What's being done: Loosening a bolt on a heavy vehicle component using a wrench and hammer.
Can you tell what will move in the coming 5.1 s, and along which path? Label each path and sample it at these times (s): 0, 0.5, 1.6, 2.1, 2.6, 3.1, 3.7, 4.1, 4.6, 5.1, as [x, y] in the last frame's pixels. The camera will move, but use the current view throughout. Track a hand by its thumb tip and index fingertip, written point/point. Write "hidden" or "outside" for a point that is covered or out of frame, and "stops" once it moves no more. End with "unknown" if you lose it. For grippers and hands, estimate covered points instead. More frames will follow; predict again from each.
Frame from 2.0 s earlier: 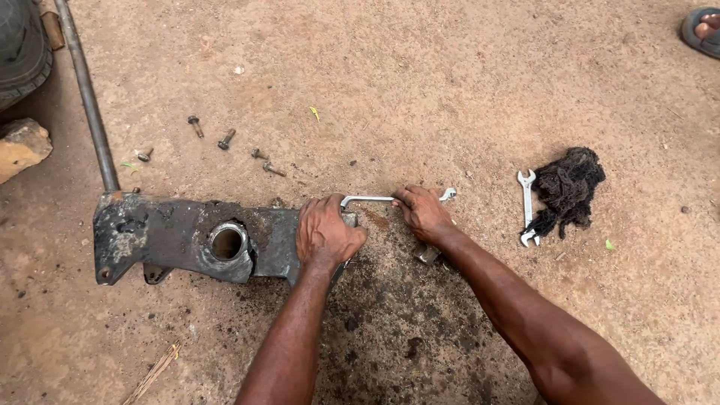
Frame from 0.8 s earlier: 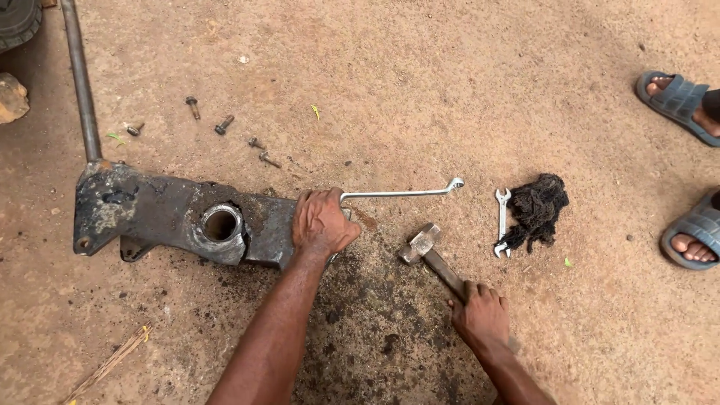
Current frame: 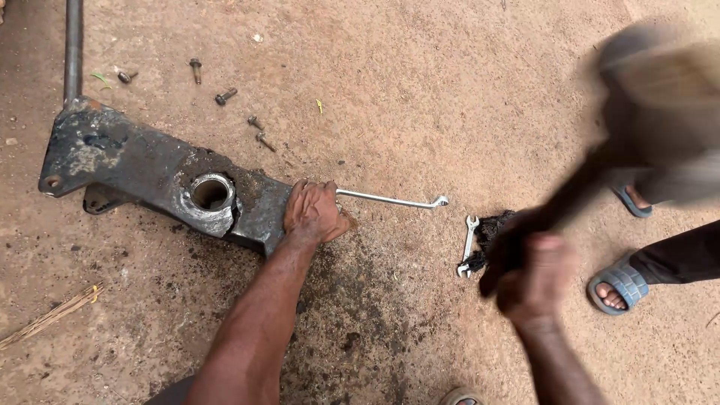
wooden-handled hammer: [579, 189] [661, 220] [455, 255] [455, 255] [443, 298] [468, 286] [485, 235] [416, 268] [453, 291] [445, 244]
left hand: [332, 221]/[325, 198] [336, 216]/[326, 197] [335, 230]/[333, 189] [333, 225]/[328, 204] [339, 224]/[327, 203] [339, 218]/[328, 188] [342, 221]/[329, 196] [357, 222]/[330, 187] [344, 222]/[330, 199] [335, 227]/[326, 200]
right hand: [538, 230]/[508, 231] [647, 233]/[582, 224] [373, 210]/[373, 210] [386, 201]/[384, 205] [433, 306]/[451, 302] [474, 295]/[452, 311] [495, 240]/[473, 260] [417, 267]/[407, 285] [448, 296]/[460, 309] [383, 199]/[382, 202]

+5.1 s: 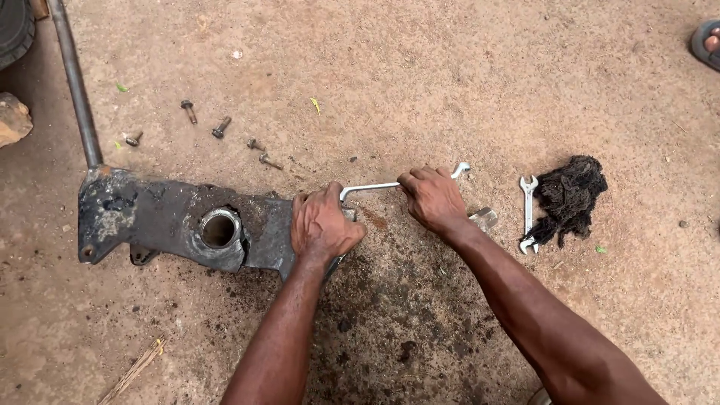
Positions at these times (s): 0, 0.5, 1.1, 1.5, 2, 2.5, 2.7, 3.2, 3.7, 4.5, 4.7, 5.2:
long silver ring wrench: [397, 183] [401, 190] [404, 196] [404, 196] [404, 196] [404, 196] [404, 196] [404, 196] [402, 191] [412, 193] stops
wooden-handled hammer: [485, 223] [485, 223] [491, 265] [495, 271] outside [608, 192] [498, 241] [479, 276] [471, 270] [489, 276] [492, 279] [710, 245]
heavy dark metal vehicle bracket: [210, 227] [211, 225] [209, 223] [208, 221] [212, 213] [208, 211] [206, 214] [208, 220] [214, 225] [214, 220] [211, 219] [216, 211]
left hand: [349, 229]/[337, 200] [344, 226]/[340, 208] [349, 226]/[338, 204] [348, 222]/[338, 197] [356, 219]/[341, 195] [354, 216]/[343, 198] [359, 217]/[340, 199] [353, 220]/[341, 203] [352, 226]/[343, 206] [353, 224]/[344, 204] [354, 224]/[342, 202] [366, 220]/[346, 198]
right hand: [401, 183]/[403, 186] [402, 189]/[406, 194] [484, 263]/[500, 259] [496, 283]/[514, 287] [584, 227]/[549, 238] [612, 217]/[560, 228] [492, 251]/[477, 275] [483, 285]/[500, 286] [405, 191]/[408, 192] [480, 283]/[501, 273] [490, 285]/[505, 286] outside/[615, 193]

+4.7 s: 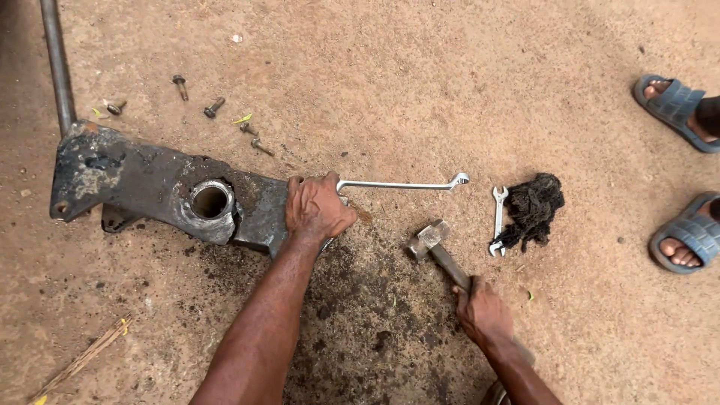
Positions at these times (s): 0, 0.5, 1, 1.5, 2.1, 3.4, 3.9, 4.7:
long silver ring wrench: [403, 185] [403, 185] [403, 185] [403, 185] [394, 195] [389, 198] stops
wooden-handled hammer: [461, 280] [666, 197] [587, 175] [478, 261] [426, 268] [455, 294] [510, 213] [456, 258]
heavy dark metal vehicle bracket: [198, 197] [202, 191] [196, 190] [197, 188] [202, 197] [198, 191] [196, 185] [192, 182]
right hand: [460, 285]/[473, 288] [674, 189]/[593, 172] [595, 185]/[544, 199] [477, 268]/[473, 285] [395, 199]/[396, 197] [456, 290]/[449, 301] [512, 215]/[490, 229] [466, 242]/[452, 256]

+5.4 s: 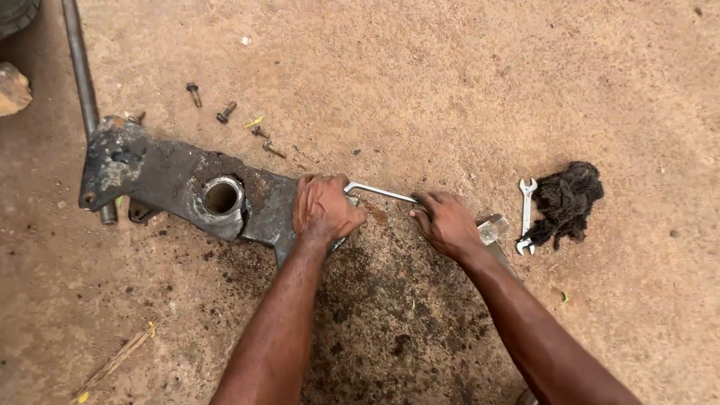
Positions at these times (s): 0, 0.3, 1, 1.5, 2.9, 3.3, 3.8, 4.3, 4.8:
long silver ring wrench: [403, 198] [411, 176] [407, 179] [401, 206] stops
wooden-handled hammer: [502, 258] [502, 258] [502, 258] [501, 271] [628, 160] [484, 251] [457, 275] [508, 280] [480, 265]
heavy dark metal vehicle bracket: [214, 192] [212, 198] [208, 193] [209, 190] [206, 183] [205, 181] [202, 187] [193, 191] [196, 199]
left hand: [349, 211]/[341, 196] [345, 214]/[338, 196] [344, 211]/[342, 191] [344, 207]/[343, 189] [345, 203]/[342, 185] [372, 212]/[346, 181] [354, 209]/[340, 187] [335, 210]/[332, 185] [93, 177]/[111, 203]
right hand: [412, 208]/[420, 183] [419, 178]/[419, 177] [422, 181]/[419, 180] [492, 268]/[522, 254] [665, 176]/[577, 174] [497, 241]/[479, 257] [459, 255]/[443, 277] [485, 275]/[514, 260] [315, 254]/[321, 168]

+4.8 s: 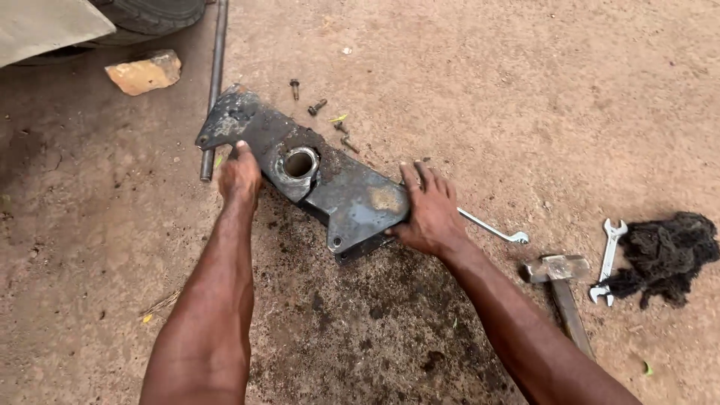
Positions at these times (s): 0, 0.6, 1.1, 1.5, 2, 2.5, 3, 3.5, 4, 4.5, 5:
long silver ring wrench: [478, 222] [478, 222] [478, 222] [478, 222] [451, 153] [456, 135] [442, 111] [454, 130] [465, 146] stops
wooden-handled hammer: [569, 315] [569, 315] [569, 315] [569, 315] [569, 315] [569, 315] [569, 315] [569, 315] [573, 292] [568, 299] [704, 35]
heavy dark metal vehicle bracket: [302, 169] [279, 179] [292, 188] [302, 182] [296, 179] [297, 175] [298, 173] [299, 171] [302, 179] [292, 183] [284, 186]
left hand: [235, 141]/[240, 164] [232, 168]/[230, 184] [233, 186]/[259, 205] [235, 190]/[259, 210] [462, 198]/[466, 178] [440, 172]/[409, 140] [437, 164]/[409, 144] [439, 160]/[412, 142] [443, 164]/[415, 141] [438, 190]/[421, 143] [431, 191]/[411, 160]
right hand: [385, 236]/[406, 162] [356, 240]/[355, 184] [387, 218]/[372, 171] [482, 185]/[507, 137] [461, 164]/[465, 157] [472, 156]/[479, 165] [479, 138]/[486, 137] [485, 146]/[491, 149] [560, 301]/[594, 296] [567, 283]/[549, 289] outside/[669, 113]

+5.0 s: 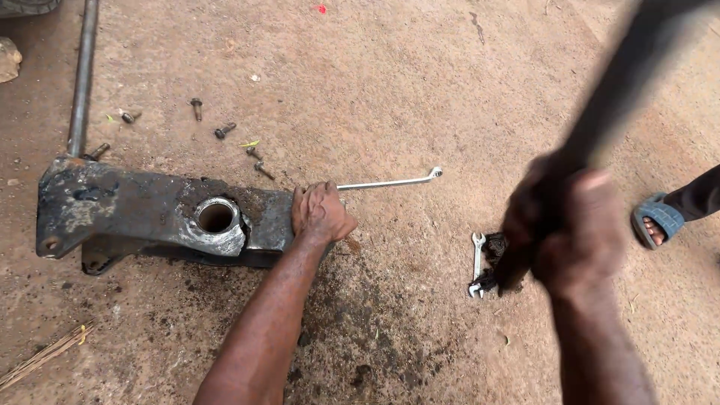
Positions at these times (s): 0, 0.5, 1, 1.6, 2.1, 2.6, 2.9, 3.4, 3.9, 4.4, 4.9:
long silver ring wrench: [389, 183] [389, 183] [389, 183] [389, 183] [389, 183] [393, 192] [395, 170] [391, 165] [387, 174] [395, 164] [395, 164]
wooden-handled hammer: [591, 135] [452, 274] [485, 170] [450, 202] [454, 283] [432, 221] [432, 221] [432, 221] [432, 221] [432, 221] [452, 264]
heavy dark metal vehicle bracket: [197, 216] [223, 204] [213, 213] [212, 206] [215, 213] [229, 211] [229, 211] [225, 210] [218, 211] [211, 212] [203, 215]
left hand: [348, 221]/[327, 191] [356, 217]/[329, 187] [362, 215]/[339, 188] [353, 212]/[338, 193] [355, 218]/[328, 185] [346, 219]/[327, 190] [350, 218]/[325, 191] [346, 215]/[324, 193] [341, 215]/[324, 189] [354, 213]/[331, 197] [349, 212]/[338, 195]
right hand: [605, 170]/[540, 171] [457, 271]/[445, 292] [467, 200]/[455, 220] [440, 220]/[431, 236] [452, 292]/[467, 306] [361, 209]/[365, 204] [365, 178]/[379, 191] [363, 166]/[379, 179] [370, 174]/[387, 182] [435, 192]/[439, 178] [458, 276]/[459, 289]

